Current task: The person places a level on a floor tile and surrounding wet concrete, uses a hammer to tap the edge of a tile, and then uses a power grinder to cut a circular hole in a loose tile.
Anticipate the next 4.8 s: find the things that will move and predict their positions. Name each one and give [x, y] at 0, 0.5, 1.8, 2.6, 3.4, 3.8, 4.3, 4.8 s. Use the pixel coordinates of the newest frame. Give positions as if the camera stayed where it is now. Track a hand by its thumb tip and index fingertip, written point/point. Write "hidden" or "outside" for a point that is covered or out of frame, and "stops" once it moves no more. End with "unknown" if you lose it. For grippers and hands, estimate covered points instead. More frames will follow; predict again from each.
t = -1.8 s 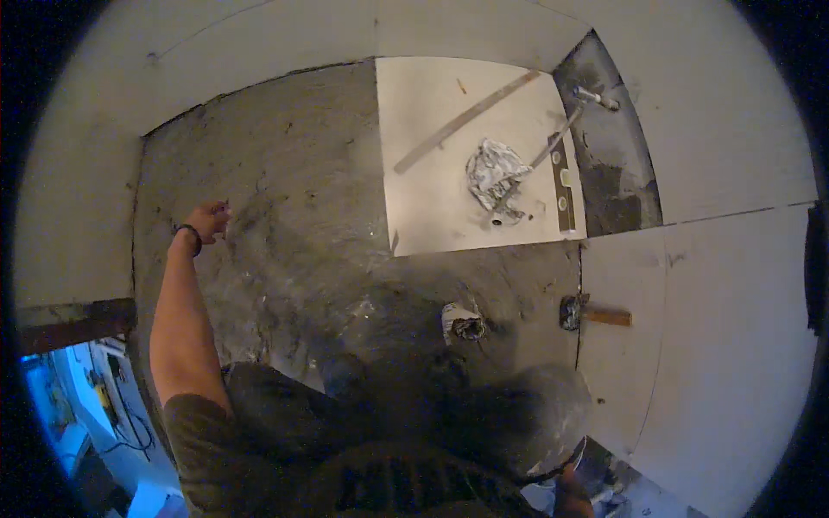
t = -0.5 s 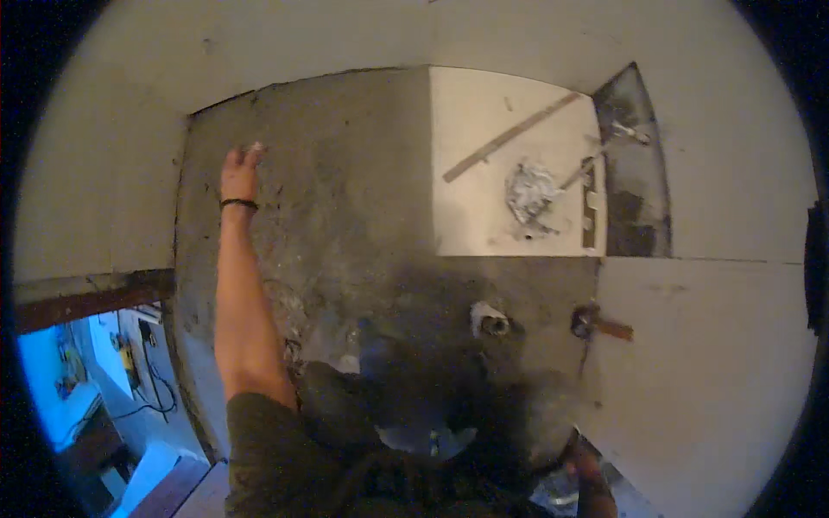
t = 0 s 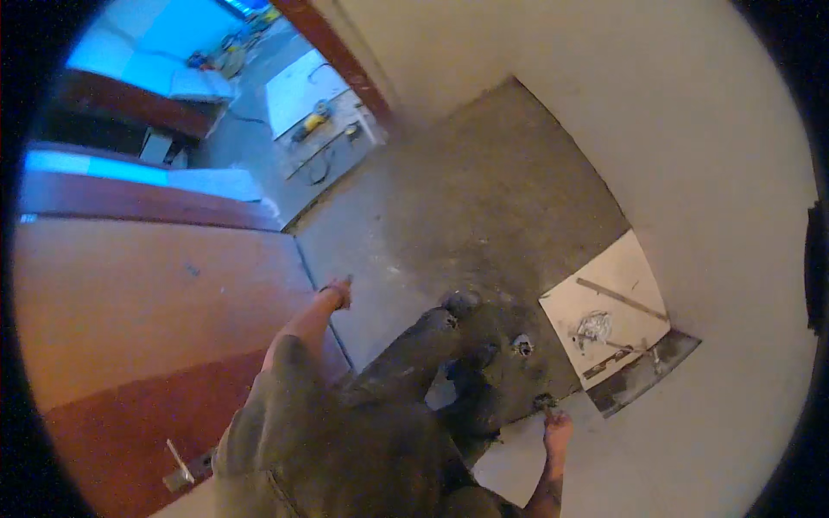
left hand: [343, 306]/[339, 290] [374, 330]/[371, 296] [465, 429]/[467, 424] [451, 434]/[456, 428] [468, 438]/[469, 430] [478, 435]/[482, 427] [431, 396]/[443, 385] [279, 285]/[278, 276]
right hand: [543, 419]/[552, 406] [494, 347]/[498, 329] [467, 425]/[466, 423] [459, 421]/[456, 417] [472, 441]/[471, 436] [470, 448]/[476, 443] [419, 369]/[428, 360] [450, 399]/[458, 393]

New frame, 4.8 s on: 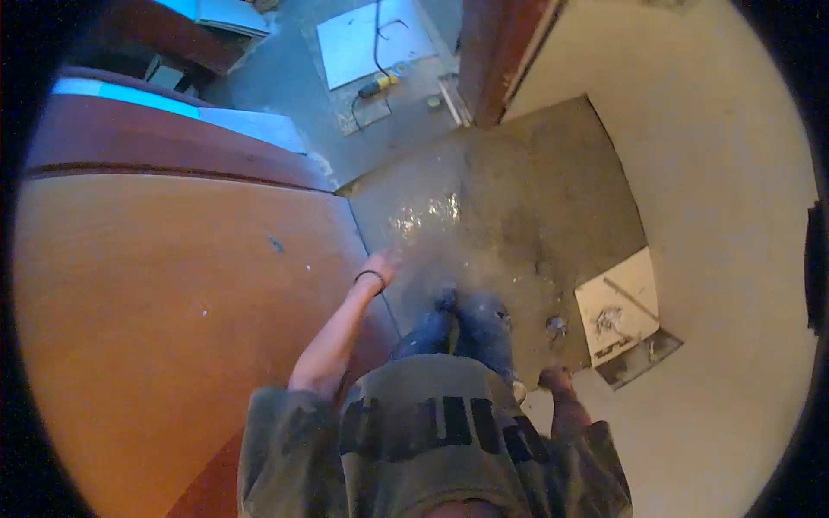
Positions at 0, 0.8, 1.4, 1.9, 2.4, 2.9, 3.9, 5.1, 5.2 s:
left hand: [401, 262]/[391, 249] [338, 118]/[339, 104] [264, 23]/[274, 28] outside outside outside [294, 22]/[297, 23] [318, 13]/[324, 11] [335, 8]/[344, 4]
right hand: [532, 371]/[535, 366] [339, 101]/[350, 99] [313, 21]/[318, 31] [301, 106]/[303, 111] outside outside/[289, 2] [266, 84]/[264, 85] [326, 83]/[333, 84] [341, 94]/[350, 96]

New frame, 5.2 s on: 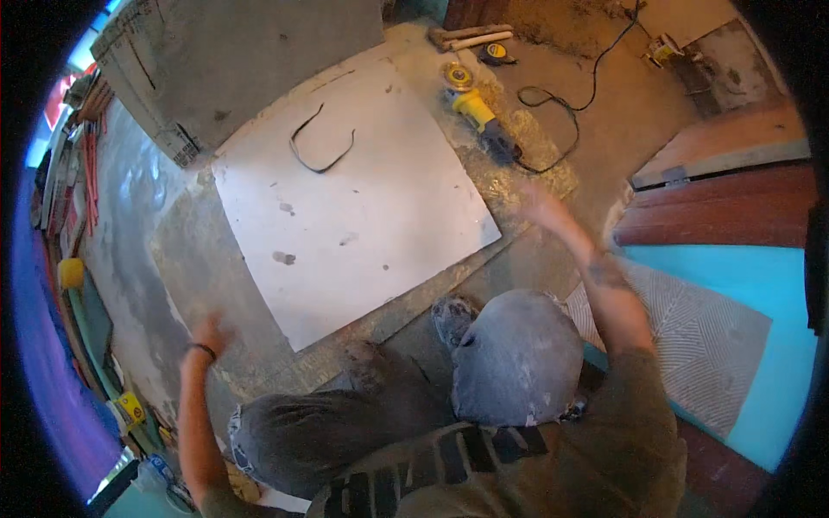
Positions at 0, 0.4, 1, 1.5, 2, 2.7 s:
yellow angle grinder: [479, 113] [466, 106] outside outside outside outside
clear safety glasses with dark arms: [320, 145] [320, 145] [320, 145] [320, 145] [320, 145] [296, 143]
left hand: [236, 332]/[220, 316] [204, 285]/[193, 265] [320, 80]/[336, 90] outside outside outside
right hand: [514, 206]/[517, 183] [482, 138]/[496, 124] [422, 42]/[455, 34] [323, 477]/[327, 465] [301, 217]/[305, 221] [316, 171]/[322, 177]

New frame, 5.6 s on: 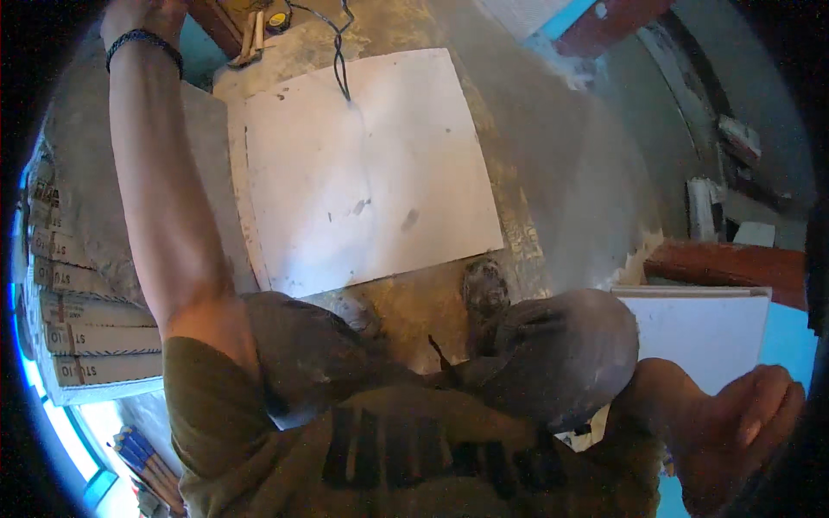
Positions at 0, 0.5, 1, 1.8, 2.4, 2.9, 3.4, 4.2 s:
yellow angle grinder: hidden hidden hidden [487, 53] [531, 102] [529, 112] [525, 116] [475, 91]

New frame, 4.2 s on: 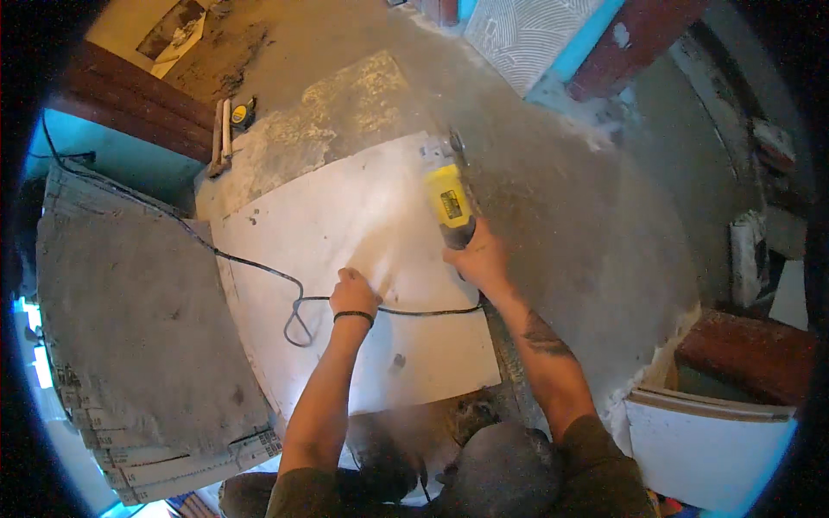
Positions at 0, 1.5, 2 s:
yellow angle grinder: [448, 198] [408, 157] [408, 159]
right hand: [448, 247]/[467, 220] [414, 208]/[434, 190] [415, 211]/[434, 192]

